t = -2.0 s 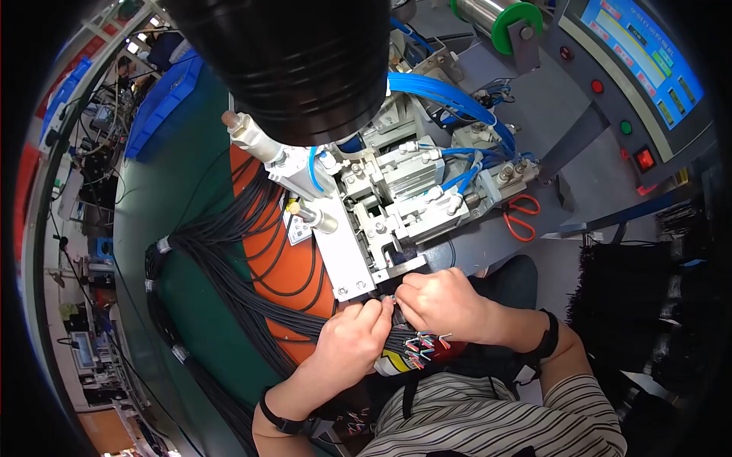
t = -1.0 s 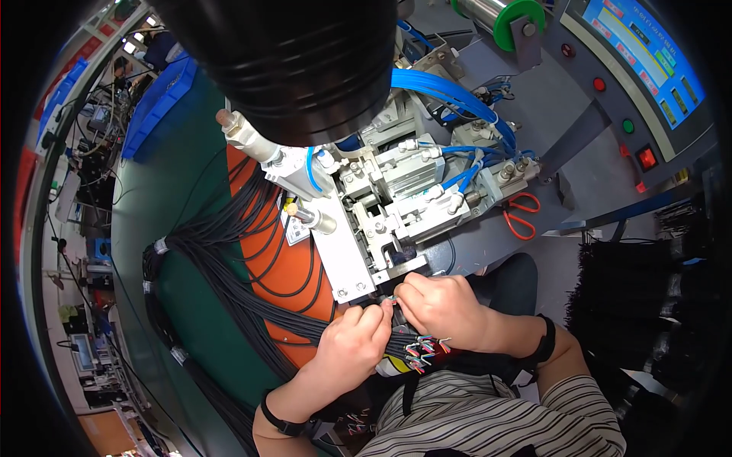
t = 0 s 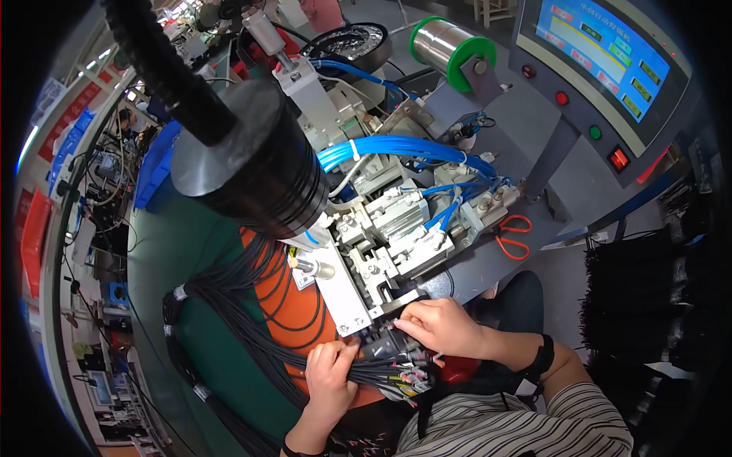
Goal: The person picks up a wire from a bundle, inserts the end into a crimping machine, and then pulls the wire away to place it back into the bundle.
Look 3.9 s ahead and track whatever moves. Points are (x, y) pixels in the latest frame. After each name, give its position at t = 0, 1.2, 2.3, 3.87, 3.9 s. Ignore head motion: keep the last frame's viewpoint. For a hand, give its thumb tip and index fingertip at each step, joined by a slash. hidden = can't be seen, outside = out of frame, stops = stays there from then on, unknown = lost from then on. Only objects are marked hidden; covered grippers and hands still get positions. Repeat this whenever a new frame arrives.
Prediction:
black cable with colored wire ends: hidden (378, 351) (389, 332) hidden hidden
left hand: (353, 366)/(357, 342) (389, 360)/(379, 350) (387, 367)/(388, 338) (370, 377)/(368, 352) (373, 378)/(371, 352)
right hand: (401, 330)/(404, 324) (387, 359)/(379, 341) (403, 334)/(408, 332) (394, 357)/(387, 347) (394, 360)/(385, 350)

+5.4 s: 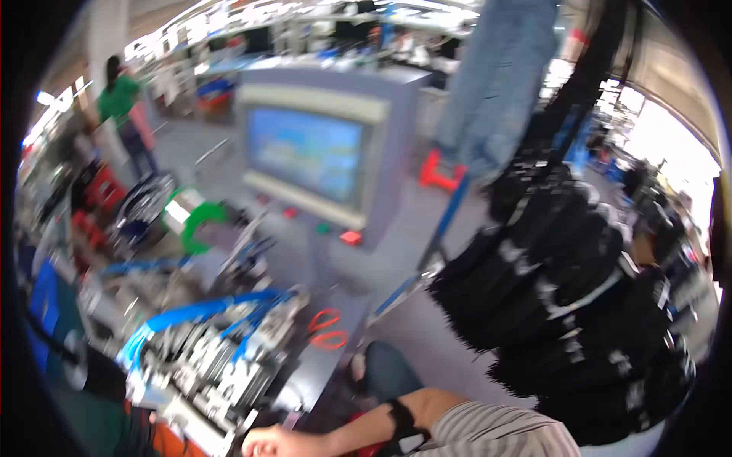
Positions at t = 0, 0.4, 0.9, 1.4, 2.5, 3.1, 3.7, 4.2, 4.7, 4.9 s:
black cable with colored wire ends: hidden (276, 453) (281, 454) (272, 441) (271, 436) hidden hidden hidden hidden hidden
left hand: outside/(264, 453) outside/(278, 456) outside outside/(270, 443) outside/(271, 437) outside outside/(270, 447) outside/(280, 451) outside outside/(276, 456)
right hand: outside/(240, 453) outside/(264, 445) (286, 451)/(278, 450) (290, 441)/(291, 434) (281, 432)/(278, 429) (285, 451)/(275, 447) (281, 435)/(271, 436) (283, 449)/(266, 444) (281, 448)/(265, 444) (283, 446)/(271, 448)

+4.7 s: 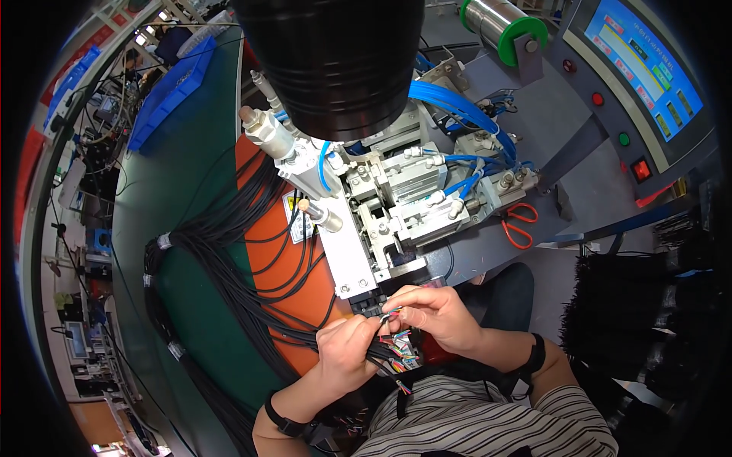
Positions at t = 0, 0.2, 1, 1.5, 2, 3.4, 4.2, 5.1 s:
black cable with colored wire ends: (385, 316) (385, 316) (385, 302) (387, 300) (387, 296) hidden hidden hidden
black cable with colored wire ends: hidden hidden hidden hidden hidden (375, 319) (387, 318) (388, 300)
left hand: (388, 334)/(380, 325) (389, 336)/(381, 323) (376, 335)/(382, 304) (377, 337)/(389, 304) (378, 329)/(388, 298) (386, 330)/(377, 323) (386, 335)/(386, 323) (378, 336)/(389, 300)
right hand: (400, 319)/(383, 304) (400, 317)/(384, 312) (402, 306)/(410, 304) (402, 307)/(403, 301) (401, 301)/(402, 294) (385, 333)/(380, 301) (398, 309)/(402, 308) (403, 304)/(411, 303)

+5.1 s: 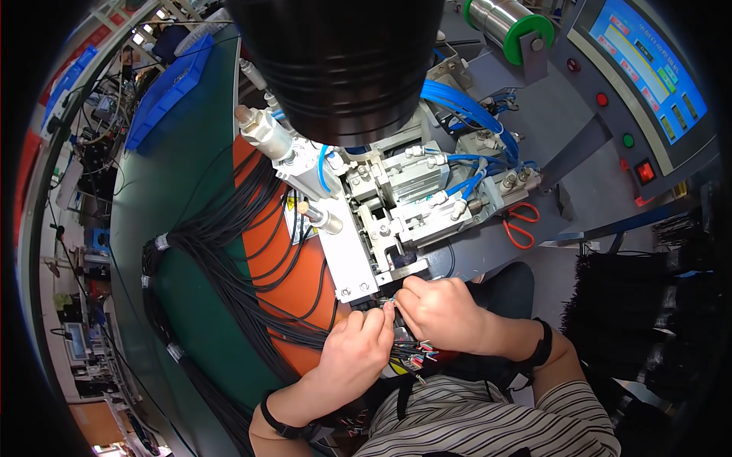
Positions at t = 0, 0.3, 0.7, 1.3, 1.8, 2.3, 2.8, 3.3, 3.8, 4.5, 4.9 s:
bundle of black cables: (257, 311) (251, 309) (253, 312) (254, 317) (259, 307) (254, 303) (254, 303) (257, 301) (251, 298) stops
black cable with colored wire ends: (388, 302) (383, 298) (393, 299) (386, 299) (398, 294) (390, 291) (393, 289) (408, 288) (405, 290) (395, 298) hidden
left hand: (378, 338)/(389, 302) (379, 338)/(387, 302) (388, 334)/(394, 299) (384, 341)/(392, 304) (387, 329)/(397, 293) (382, 321)/(391, 297) (383, 320)/(395, 293) (386, 322)/(401, 297) (382, 321)/(395, 291) (367, 327)/(370, 312) (363, 325)/(363, 307)
right hand: (403, 306)/(411, 305) (396, 304)/(394, 291) (403, 302)/(403, 294) (401, 299)/(400, 294) (409, 293)/(410, 296) (410, 295)/(400, 289) (422, 297)/(405, 293) (431, 282)/(427, 270) (417, 291)/(415, 293) (411, 288)/(414, 294) (417, 292)/(418, 296)

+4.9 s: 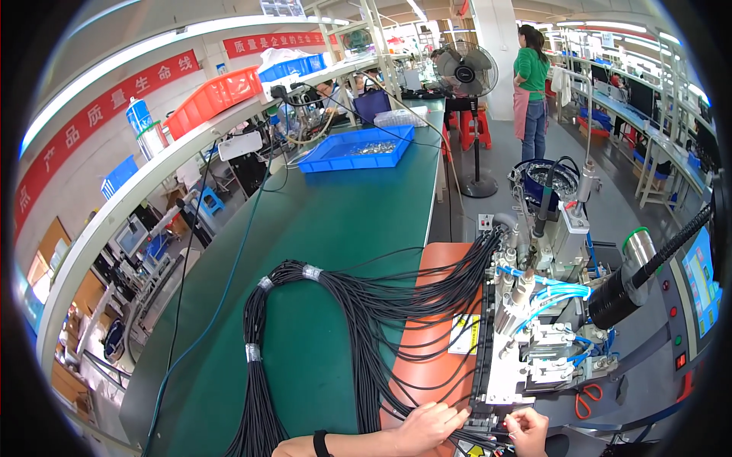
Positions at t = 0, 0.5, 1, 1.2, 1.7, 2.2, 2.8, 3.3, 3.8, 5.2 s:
bundle of black cables: (374, 368) (377, 374) (369, 381) (379, 378) (376, 382) (382, 374) (386, 377) (376, 375) (386, 378) (389, 381)
left hand: (454, 430)/(466, 417) (456, 438)/(467, 415) outside unknown
right hand: (507, 421)/(505, 424) (472, 449)/(478, 434) (445, 446)/(446, 439) (447, 442)/(449, 433) (459, 445)/(467, 434) (498, 426)/(496, 421) (507, 419)/(497, 417) (506, 427)/(501, 417) (494, 430)/(490, 420) (494, 429)/(499, 427)

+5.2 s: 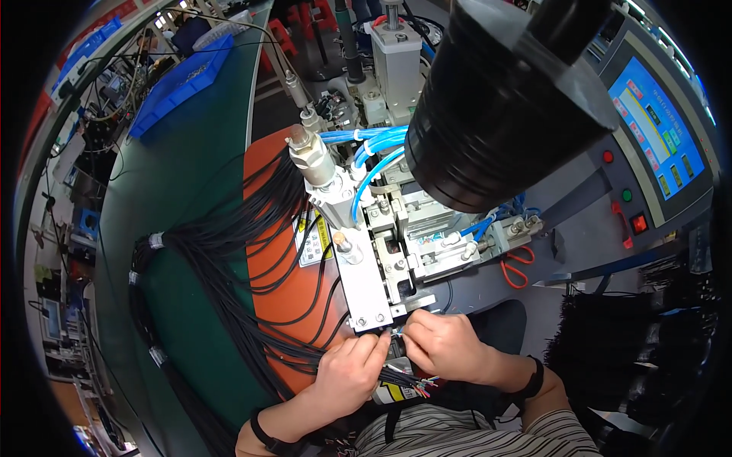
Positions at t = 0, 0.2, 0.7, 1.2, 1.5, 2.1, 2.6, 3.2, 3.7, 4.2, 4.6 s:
bundle of black cables: (254, 328) (255, 324) (254, 327) (255, 327) (256, 327) (257, 328) (256, 328) (260, 323) (257, 324) (249, 327) (238, 322)
black cable with colored wire ends: (392, 332) (394, 330) (394, 330) (395, 330) (395, 329) (393, 329) (393, 329) (376, 332) hidden hidden hidden
black cable with colored wire ends: hidden hidden hidden hidden hidden hidden hidden hidden (372, 355) (402, 338) (406, 333)
left hand: (376, 366)/(389, 333) (379, 364)/(393, 334) (380, 370)/(396, 333) (375, 362)/(393, 330) (370, 355)/(392, 327) (369, 356)/(393, 332) (372, 359)/(390, 333) (346, 356)/(365, 335) (363, 366)/(366, 356) (393, 353)/(391, 340) (395, 348)/(397, 334)
right hand: (406, 339)/(411, 335) (405, 337)/(409, 334) (405, 335)/(407, 329) (406, 338)/(409, 326) (403, 339)/(405, 328) (403, 337)/(408, 330) (402, 336)/(409, 332) (395, 329)/(396, 325) (392, 373)/(381, 354) (416, 334)/(409, 325) (427, 319)/(410, 324)

